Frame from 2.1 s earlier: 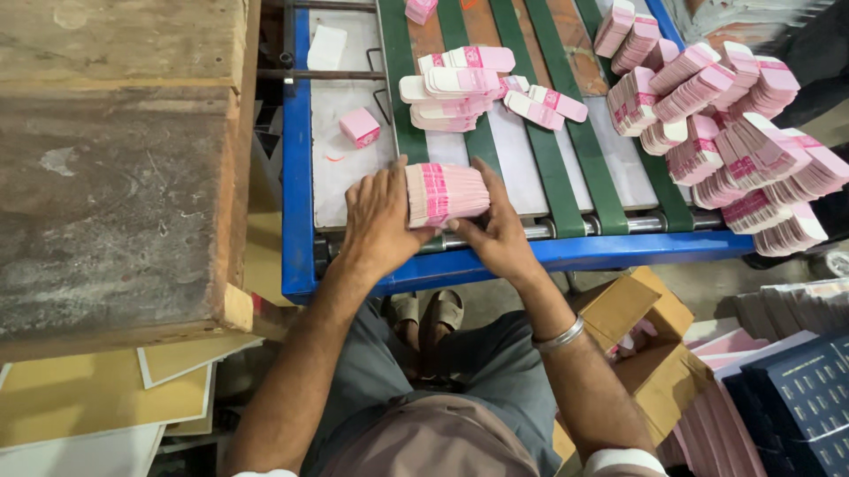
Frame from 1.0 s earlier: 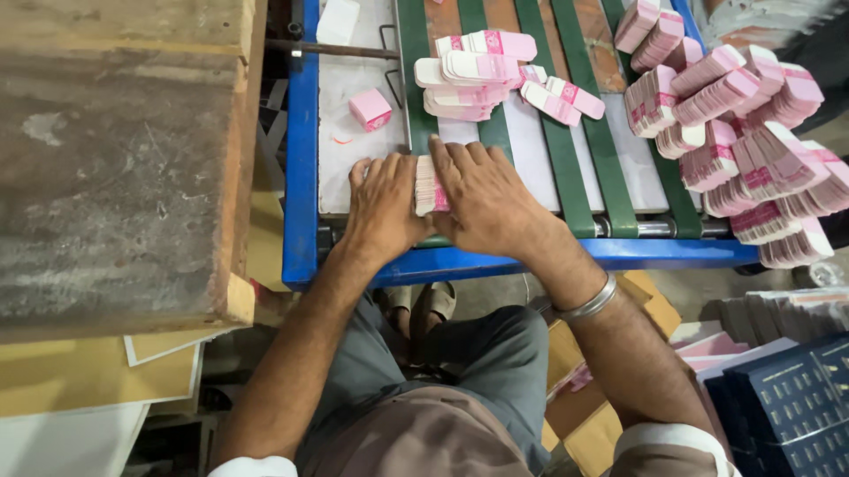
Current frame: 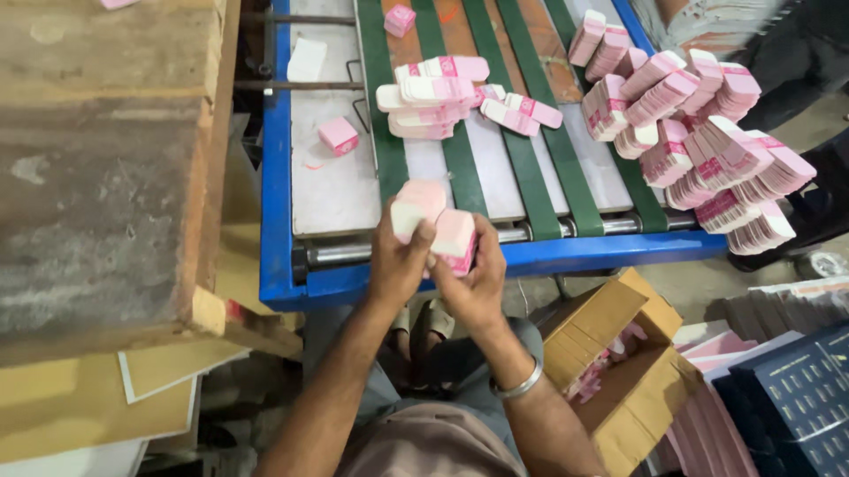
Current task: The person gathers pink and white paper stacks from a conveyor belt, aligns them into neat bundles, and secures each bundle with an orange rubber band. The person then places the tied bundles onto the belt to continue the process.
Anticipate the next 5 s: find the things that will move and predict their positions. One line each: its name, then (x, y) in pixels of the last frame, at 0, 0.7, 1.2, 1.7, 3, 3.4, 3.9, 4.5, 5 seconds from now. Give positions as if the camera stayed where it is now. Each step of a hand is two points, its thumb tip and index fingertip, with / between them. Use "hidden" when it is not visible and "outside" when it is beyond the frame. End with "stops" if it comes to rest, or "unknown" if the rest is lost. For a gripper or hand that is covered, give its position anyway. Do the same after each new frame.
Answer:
pink and white paper stack: (435, 228) (326, 329) hidden hidden (445, 342) (392, 387) (455, 370) (446, 334) (429, 344)
orange rubber band: hidden hidden hidden hidden (484, 293) (440, 350) (505, 384) (495, 388) (486, 380)
left hand: (429, 225)/(424, 197) (314, 276)/(305, 265) (321, 277)/(309, 283) (327, 278)/(313, 288) (398, 318)/(454, 280) (473, 341)/(460, 300) (480, 366)/(454, 326) (406, 311)/(434, 291) (370, 310)/(425, 289)
right hand: (431, 254)/(466, 215) (513, 89)/(511, 86) (494, 9)/(496, 0) unknown

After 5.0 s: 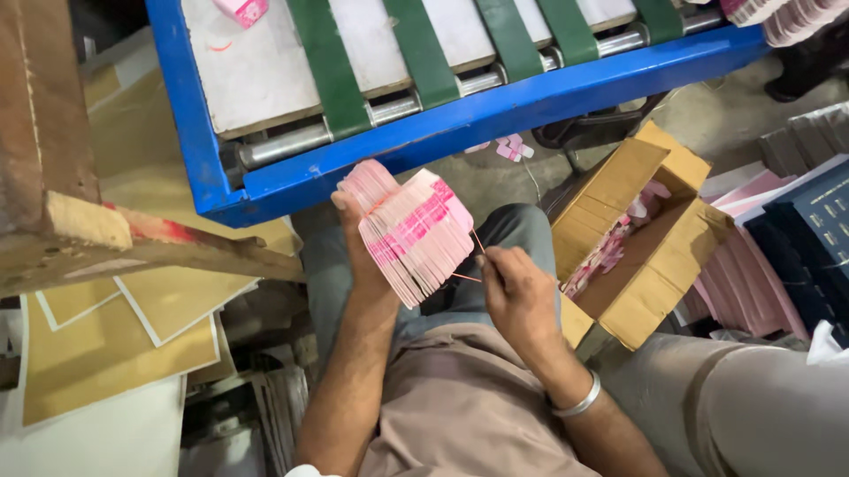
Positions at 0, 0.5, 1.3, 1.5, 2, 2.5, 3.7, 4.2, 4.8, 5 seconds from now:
pink and white paper stack: (406, 231) (399, 248) (377, 292) (389, 313) (378, 271) (399, 280) (458, 216) (428, 194) (434, 217) (442, 226)
orange rubber band: (474, 258) (471, 264) (479, 284) (456, 306) (444, 267) (449, 301) (504, 242) (468, 264) (495, 252) (504, 249)
left hand: (329, 199)/(394, 173) (318, 209)/(384, 191) (302, 260)/(393, 254) (337, 256)/(413, 248) (422, 246)/(414, 240) (420, 258)/(404, 240) (477, 256)/(443, 186) (447, 194)/(404, 163) (418, 219)/(410, 176) (406, 227)/(431, 189)
right hand: (486, 262)/(494, 251) (498, 252)/(497, 255) (581, 312)/(542, 280) (500, 289)/(461, 246) (477, 239)/(472, 245) (448, 335)/(431, 314) (486, 287)/(463, 267) (453, 313)/(459, 281) (508, 245)/(504, 250) (513, 239)/(507, 238)

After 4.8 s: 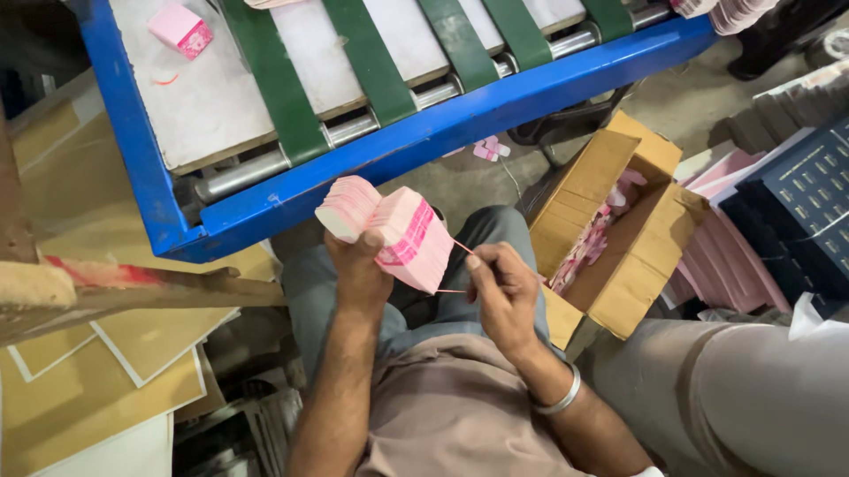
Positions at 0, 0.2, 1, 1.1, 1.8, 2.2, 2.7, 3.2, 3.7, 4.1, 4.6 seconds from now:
pink and white paper stack: (394, 232) (403, 241) (370, 345) (379, 354) (397, 305) (418, 294) (419, 297) (415, 265) (399, 261) (428, 285) (408, 281)
orange rubber band: (459, 262) (469, 258) (469, 356) (479, 348) (445, 274) (458, 298) (456, 291) (453, 285) (445, 271) (452, 274) (460, 278)
left hand: (375, 237)/(368, 192) (364, 245)/(391, 203) (300, 347)/(398, 295) (312, 352)/(410, 306) (394, 338)/(406, 264) (440, 326)/(412, 254) (436, 296)/(403, 257) (432, 262)/(396, 239) (427, 280)/(387, 232) (463, 310)/(411, 264) (427, 298)/(392, 245)
right hand: (474, 254)/(470, 259) (479, 247)/(474, 246) (545, 381)/(545, 371) (563, 365)/(545, 356) (483, 283)/(479, 289) (469, 376)/(435, 316) (463, 354)/(438, 304) (427, 370)/(419, 307) (436, 325)/(421, 295) (462, 276)/(456, 264) (463, 275)/(459, 260)

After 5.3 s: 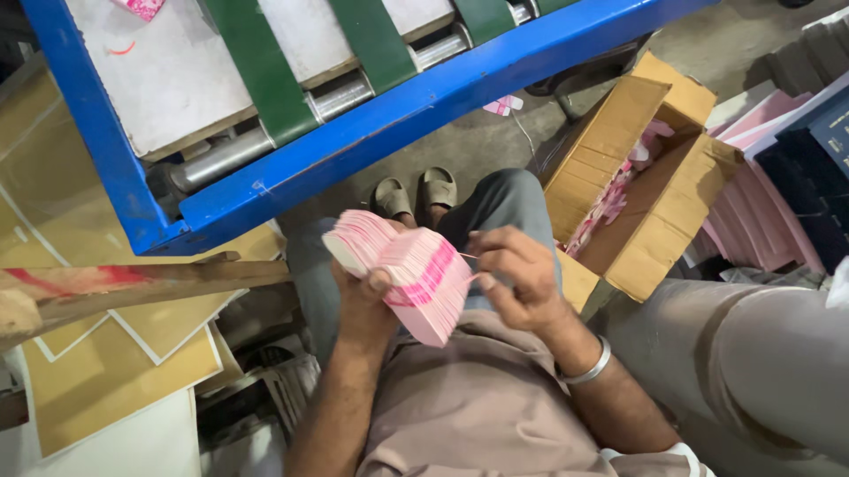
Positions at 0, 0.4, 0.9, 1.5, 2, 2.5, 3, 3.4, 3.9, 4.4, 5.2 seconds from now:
pink and white paper stack: (405, 272) (402, 259) (405, 245) (420, 234) (420, 237) (416, 233) (413, 238) (397, 230) outside (366, 4) (370, 13)
orange rubber band: (470, 266) (459, 291) (460, 306) (474, 294) (477, 298) hidden hidden hidden hidden hidden hidden
left hand: (376, 276)/(390, 227) (373, 258)/(380, 218) (394, 246)/(379, 208) (430, 237)/(393, 198) (435, 235)/(398, 196) (386, 218)/(385, 192) (342, 218)/(393, 192) (331, 241)/(368, 196) (309, 33)/outside (363, 62)/outside (381, 66)/outside
right hand: (479, 276)/(476, 264) (497, 303)/(468, 298) (477, 335)/(467, 313) (468, 292)/(486, 304) (484, 298)/(490, 301) (447, 302)/(443, 280) (484, 278)/(490, 234) (429, 288)/(434, 184) (422, 13)/outside (394, 29)/outside outside

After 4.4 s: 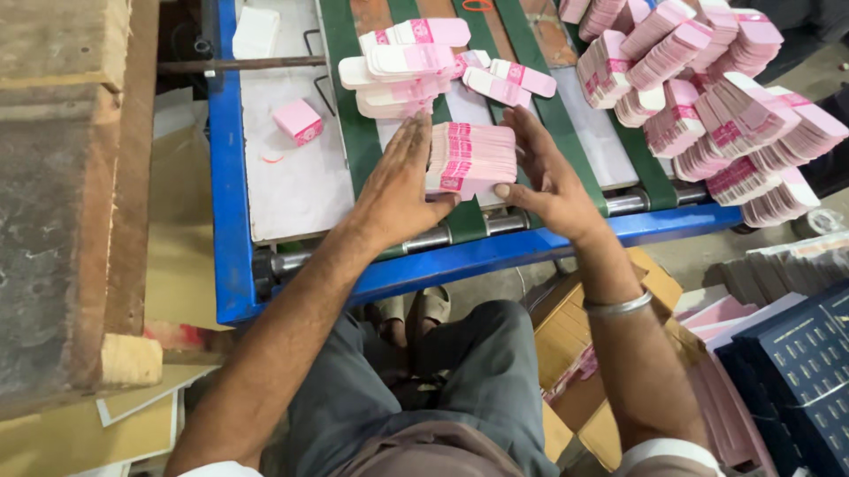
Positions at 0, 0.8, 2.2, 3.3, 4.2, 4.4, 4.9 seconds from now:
pink and white paper stack: (470, 159) (469, 163) (579, 33) (557, 5) stops
left hand: (453, 197)/(421, 109) (466, 202)/(428, 127) (485, 192)/(445, 137) (474, 189)/(446, 169) (464, 187)/(446, 170) (461, 188)/(447, 176) (465, 189)/(435, 141)
right hand: (496, 191)/(514, 107) (498, 165)/(510, 129) (594, 38)/(582, 47) (573, 5)/outside (509, 106)/(518, 74) (502, 71)/(515, 43) (399, 31)/(407, 21)

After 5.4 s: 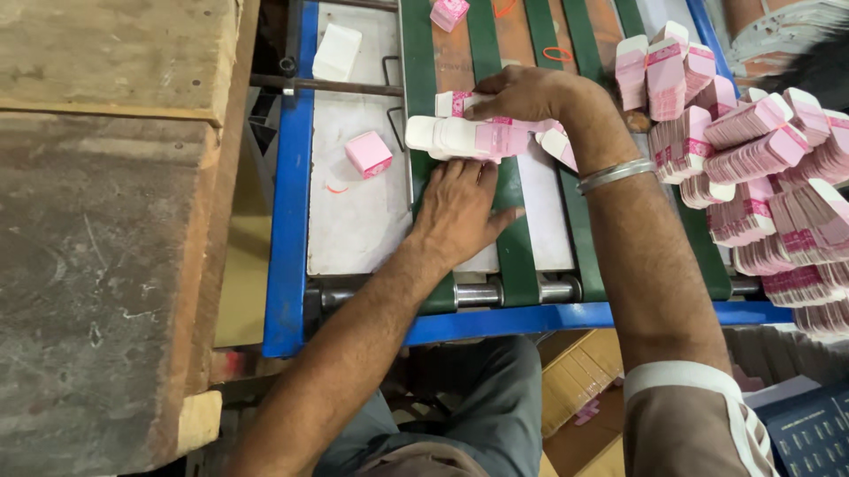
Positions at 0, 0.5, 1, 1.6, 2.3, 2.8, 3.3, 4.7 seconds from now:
pink and white paper stack: (464, 133) (463, 131) (460, 129) (466, 139) (427, 254) (460, 242) (467, 242) (465, 230)
left hand: (518, 212)/(492, 161) (487, 168)/(475, 159) (484, 169)/(475, 159) (475, 189)/(472, 173) (422, 291)/(380, 189) (428, 275)/(418, 219) (443, 297)/(425, 181) (453, 276)/(426, 187)
right hand: (471, 114)/(482, 90) (473, 117)/(488, 96) (485, 131)/(488, 90) (492, 161)/(495, 106) (468, 266)/(455, 192) (481, 281)/(488, 192) (485, 285)/(489, 203) (480, 269)/(486, 200)

